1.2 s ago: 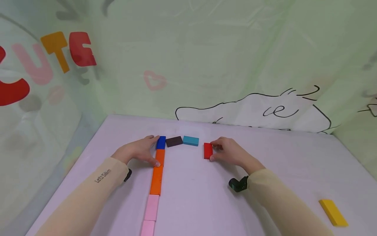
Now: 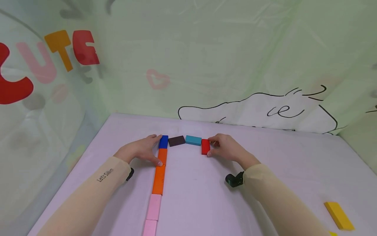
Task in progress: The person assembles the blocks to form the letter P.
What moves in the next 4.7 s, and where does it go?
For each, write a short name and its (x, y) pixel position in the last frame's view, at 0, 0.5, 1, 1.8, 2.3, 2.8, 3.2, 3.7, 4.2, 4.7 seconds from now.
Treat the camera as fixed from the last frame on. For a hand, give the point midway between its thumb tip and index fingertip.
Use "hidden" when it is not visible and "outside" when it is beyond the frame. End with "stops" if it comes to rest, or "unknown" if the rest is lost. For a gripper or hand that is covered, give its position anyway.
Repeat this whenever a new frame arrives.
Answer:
small purple square block: hidden hidden hidden hidden (286, 195) (285, 195) (274, 188) (236, 175) (210, 169) (194, 167)
right hand: (217, 147) (217, 147) (217, 146) (237, 157) (283, 179) (297, 191) (287, 189) (249, 177) (223, 170) (206, 167)

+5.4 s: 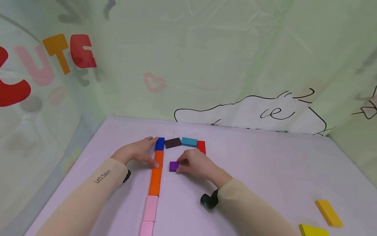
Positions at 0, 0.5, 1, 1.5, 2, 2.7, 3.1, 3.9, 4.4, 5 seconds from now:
lemon yellow rectangular block: (314, 231) (314, 231) (314, 231) (314, 231) (314, 231) (314, 231) (314, 231) (317, 235) (312, 232) (306, 229)
right hand: (186, 167) (180, 167) (178, 167) (178, 167) (180, 167) (226, 184) (275, 198) (327, 235) unknown

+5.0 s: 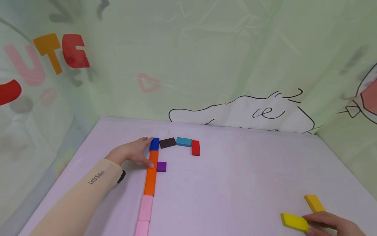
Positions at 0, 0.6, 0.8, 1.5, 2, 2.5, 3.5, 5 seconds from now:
lemon yellow rectangular block: (295, 222) (264, 205) (253, 200) (226, 187) (210, 179) (195, 174) (177, 170) (175, 168)
right hand: (311, 227) (280, 206) (269, 201) (241, 190) (224, 182) (211, 176) (193, 170) (190, 169)

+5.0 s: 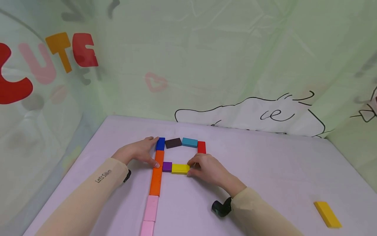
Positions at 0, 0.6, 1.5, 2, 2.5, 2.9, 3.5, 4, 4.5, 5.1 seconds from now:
golden yellow rectangular block: (328, 214) (328, 214) (328, 214) (328, 214) (324, 212) (320, 210) (294, 199) (266, 188) (239, 179) (217, 173)
right hand: (196, 170) (204, 170) (288, 183) (336, 210) unknown

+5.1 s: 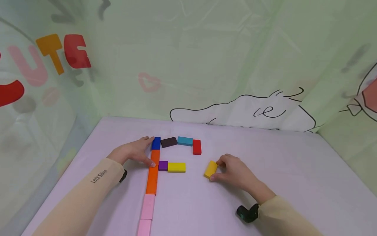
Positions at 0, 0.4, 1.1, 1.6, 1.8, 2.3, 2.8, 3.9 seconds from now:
golden yellow rectangular block: (211, 170) (202, 167) (195, 163) stops
right hand: (222, 174) (213, 171) (206, 167) (206, 166) stops

